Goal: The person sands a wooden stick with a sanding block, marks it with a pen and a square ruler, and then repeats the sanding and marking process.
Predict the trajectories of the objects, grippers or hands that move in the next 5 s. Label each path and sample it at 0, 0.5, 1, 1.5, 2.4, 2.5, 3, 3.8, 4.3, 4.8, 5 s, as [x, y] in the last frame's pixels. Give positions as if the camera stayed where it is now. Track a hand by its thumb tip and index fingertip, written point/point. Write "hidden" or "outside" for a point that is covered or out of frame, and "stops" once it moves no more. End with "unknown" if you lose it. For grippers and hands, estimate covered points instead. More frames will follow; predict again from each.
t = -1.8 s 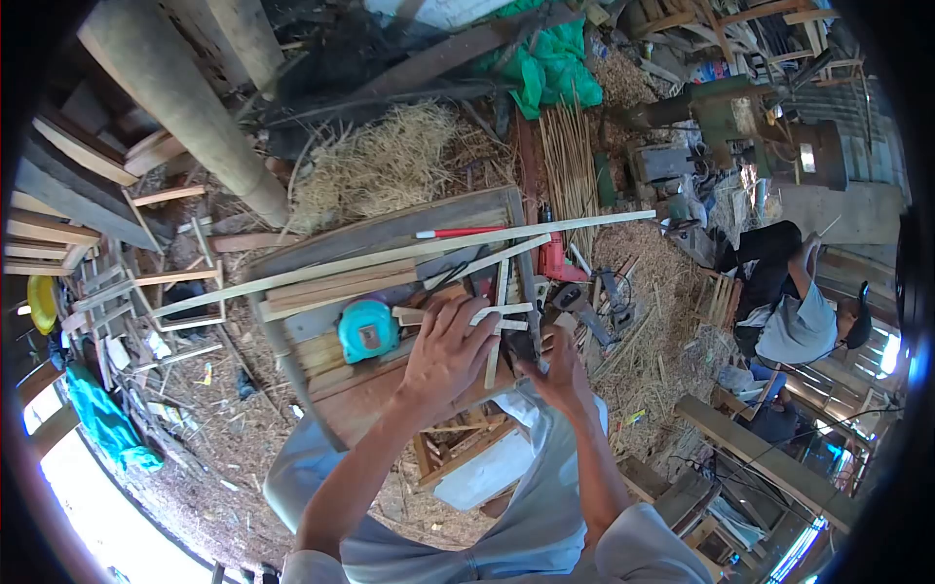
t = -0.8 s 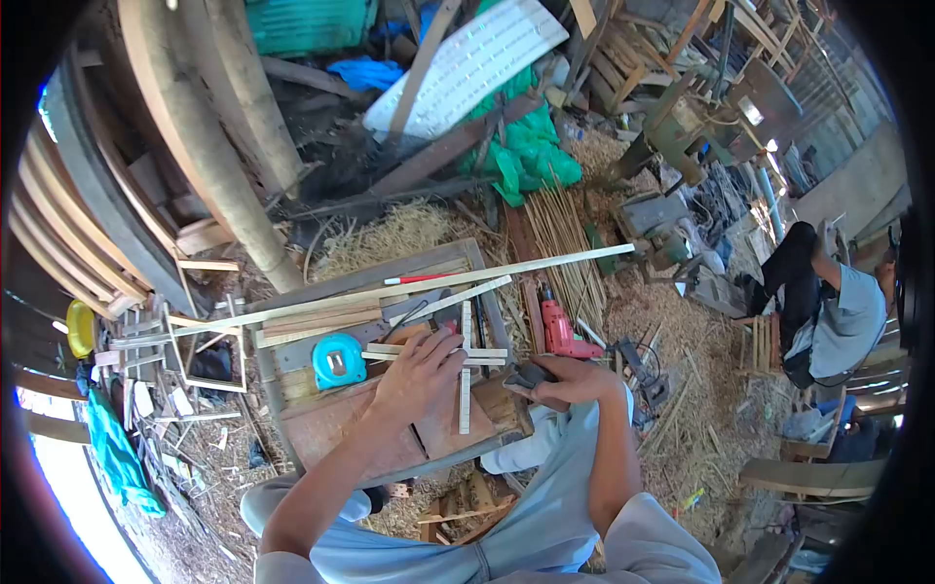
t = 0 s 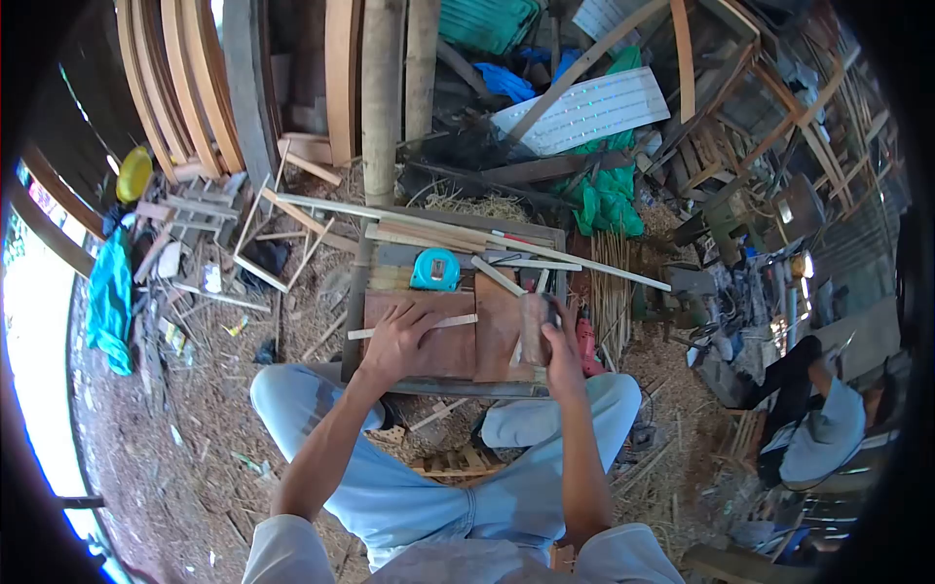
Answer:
short pale wooden stick: [413, 327] [419, 329] [424, 327] [423, 328] [419, 329] [419, 326] [422, 325] [420, 328] [421, 327] [421, 318] [430, 302]
dark sanding block with reddish sandpaper: [536, 328] [499, 324] [500, 341] [500, 332] [497, 345] [495, 343] [497, 341] [497, 336] [496, 341] [491, 337] [531, 337]
left hand: [434, 331]/[442, 311] [464, 334]/[466, 317] [468, 332]/[464, 322] [469, 333]/[465, 325] [464, 332]/[461, 325] [464, 330]/[460, 322] [464, 327]/[460, 319] [464, 332]/[458, 325] [464, 331]/[459, 322] [461, 318]/[462, 306] [464, 306]/[462, 293]
right hand: [547, 322]/[546, 296] [501, 315]/[513, 295] [503, 331]/[509, 317] [501, 326]/[511, 307] [498, 334]/[509, 315] [497, 334]/[507, 317] [494, 323]/[503, 305] [497, 328]/[501, 313] [496, 331]/[505, 315] [490, 341]/[514, 316] [539, 329]/[547, 306]

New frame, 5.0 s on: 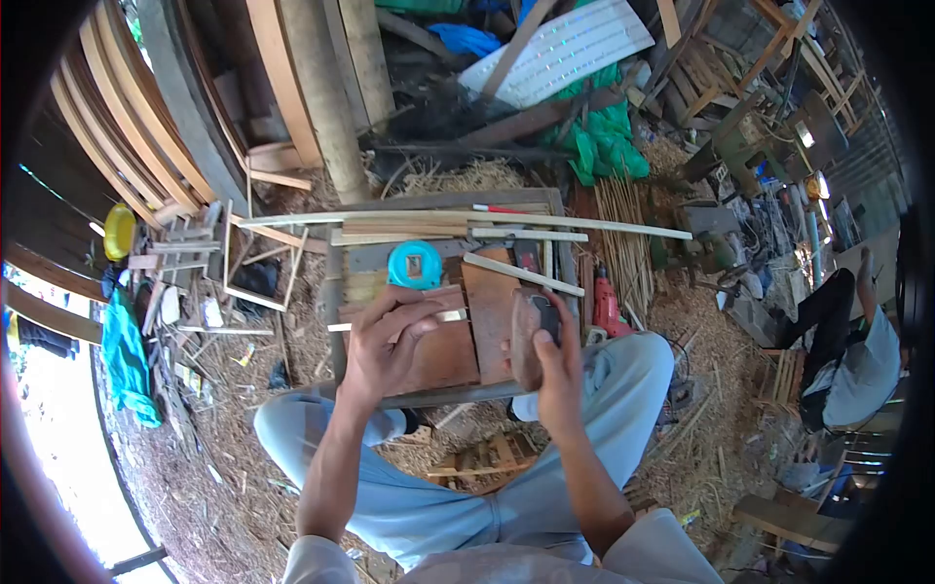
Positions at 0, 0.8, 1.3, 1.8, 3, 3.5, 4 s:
short pale wooden stick: [397, 321] [424, 385] [405, 344] stops
dark sanding block with reddish sandpaper: [532, 336] [512, 397] [507, 335] [489, 334] [480, 307] [479, 306] [488, 339]
left hand: [440, 318]/[434, 302] [445, 397]/[445, 361] [455, 340]/[455, 324] [454, 337]/[450, 330] stops
right hand: [538, 328]/[548, 292] [566, 380]/[519, 302] [499, 329]/[510, 300] [478, 324]/[494, 292] [482, 302]/[486, 282] [482, 303]/[483, 284] [489, 324]/[489, 299]

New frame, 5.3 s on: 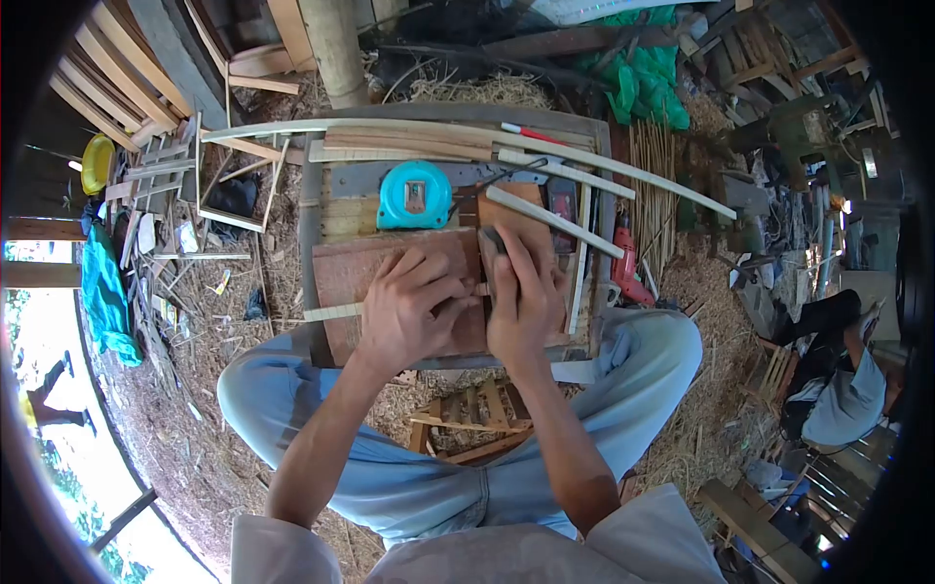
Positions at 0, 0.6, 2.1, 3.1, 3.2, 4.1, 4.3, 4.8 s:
short pale wooden stick: [396, 302] [396, 302] [395, 303] [395, 303] [395, 302] [391, 316] [419, 396] outside
dark sanding block with reddish sandpaper: [498, 267] [505, 261] [500, 249] [499, 253] [510, 333] [533, 328] [624, 547] [624, 547]
left hand: [463, 301]/[457, 292] [461, 300]/[454, 292] [465, 299]/[458, 291] [460, 299]/[456, 293] [463, 298]/[458, 291] [470, 316]/[468, 290] [505, 404]/[509, 366] outside/[595, 522]
right hand: [499, 259]/[499, 225] [498, 257]/[501, 221] [501, 240]/[502, 206] [499, 238]/[498, 198] [508, 311]/[509, 275] [522, 294]/[530, 257] [562, 368]/[584, 331] outside

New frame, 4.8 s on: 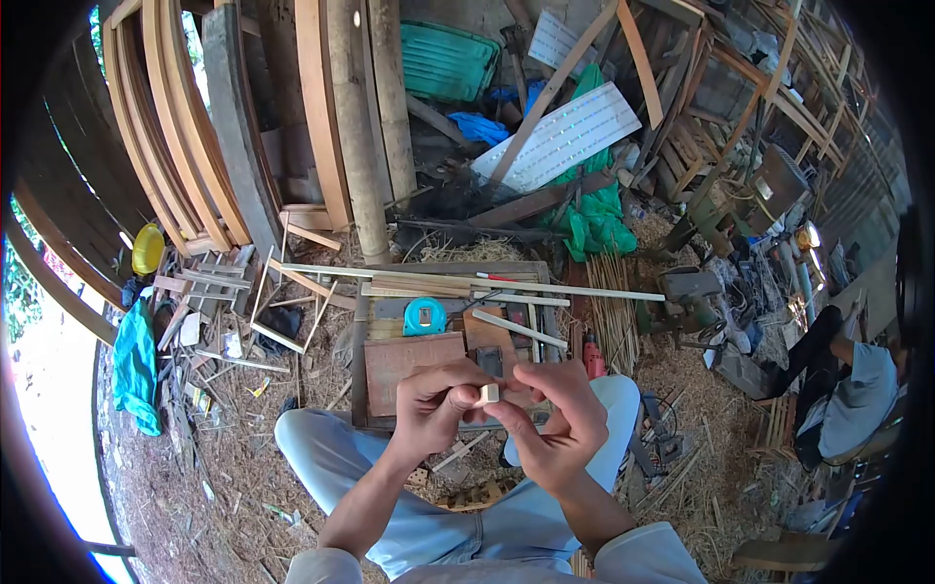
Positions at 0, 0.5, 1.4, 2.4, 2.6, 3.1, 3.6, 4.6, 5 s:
short pale wooden stick: [478, 397] [487, 411] [493, 386] [464, 387] [461, 380] [428, 374] [419, 369] stops
dark sanding block with reddish sandpaper: [489, 361] [489, 361] [489, 361] [489, 361] [499, 372] [512, 340] [452, 324] [435, 316] [430, 301]
left hand: [469, 391]/[493, 377] [475, 397]/[515, 395] [496, 371]/[509, 356] [485, 339]/[498, 349] [480, 337]/[497, 341] [469, 371]/[467, 357] [460, 367]/[454, 358] stops
right hand: [486, 404]/[518, 363] [486, 403]/[520, 358] [499, 382]/[520, 365] [508, 353]/[518, 338] [477, 384]/[495, 342] [504, 356]/[514, 331] [481, 347]/[489, 327] [485, 343]/[483, 328] [476, 325]/[476, 314]

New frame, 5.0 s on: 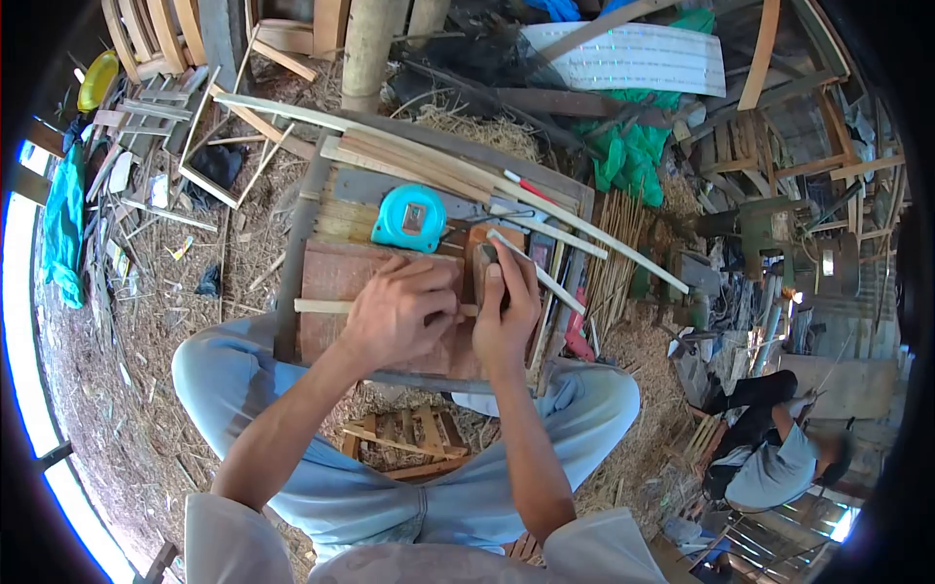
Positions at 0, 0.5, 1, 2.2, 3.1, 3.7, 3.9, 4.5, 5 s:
dark sanding block with reddish sandpaper: [488, 277] [483, 337] [466, 285] [509, 358] [482, 328] [451, 348] [458, 367] [457, 337] [466, 354]
right hand: [495, 265]/[496, 241] [493, 308]/[497, 280] [499, 262]/[499, 239] [497, 320]/[503, 293] [504, 273]/[500, 251] [501, 283]/[502, 260] [499, 320]/[501, 294] [498, 274]/[500, 247] [499, 297]/[502, 272]

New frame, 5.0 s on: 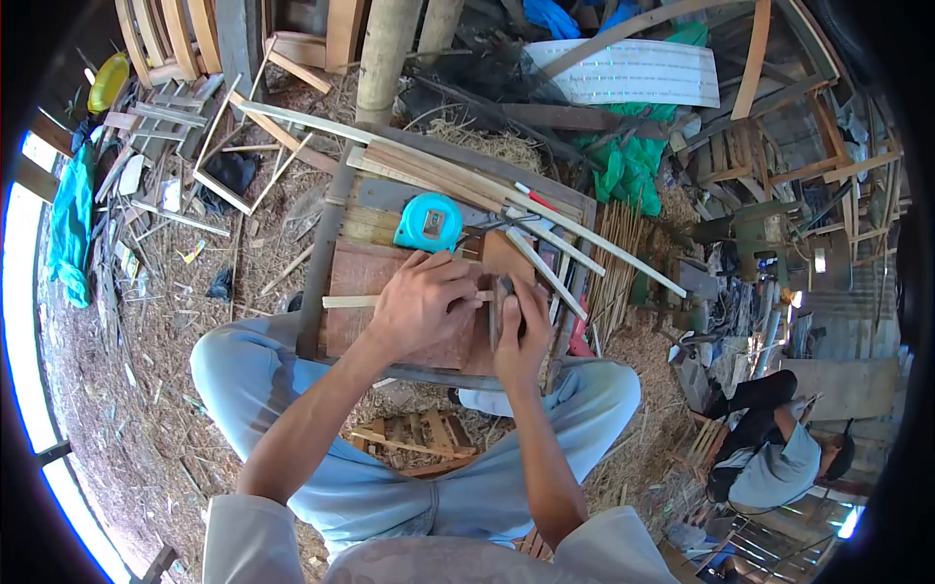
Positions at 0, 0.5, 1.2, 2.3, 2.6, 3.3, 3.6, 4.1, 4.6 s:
short pale wooden stick: [408, 299] [406, 300] [406, 298] [590, 470] [560, 396] [470, 296] [430, 290] [414, 320] [410, 320]
dark sanding block with reddish sandpaper: [504, 311] [502, 272] [497, 253] [625, 428] [606, 398] [539, 329] [542, 332] [503, 326] [505, 322]
left hand: [473, 302]/[464, 296] [466, 305]/[461, 297] [465, 307]/[458, 301] [603, 462]/[653, 412] [556, 327]/[581, 291] [440, 295]/[450, 274] [479, 311]/[493, 291] [469, 330]/[476, 317] [472, 327]/[471, 318]
right hand: [511, 294]/[513, 272] [511, 256]/[508, 237] [507, 240]/[505, 220] [638, 415]/[664, 362] [621, 386]/[634, 339] [548, 319]/[555, 294] [551, 321]/[561, 299] [509, 313]/[516, 292] [512, 307]/[511, 287]

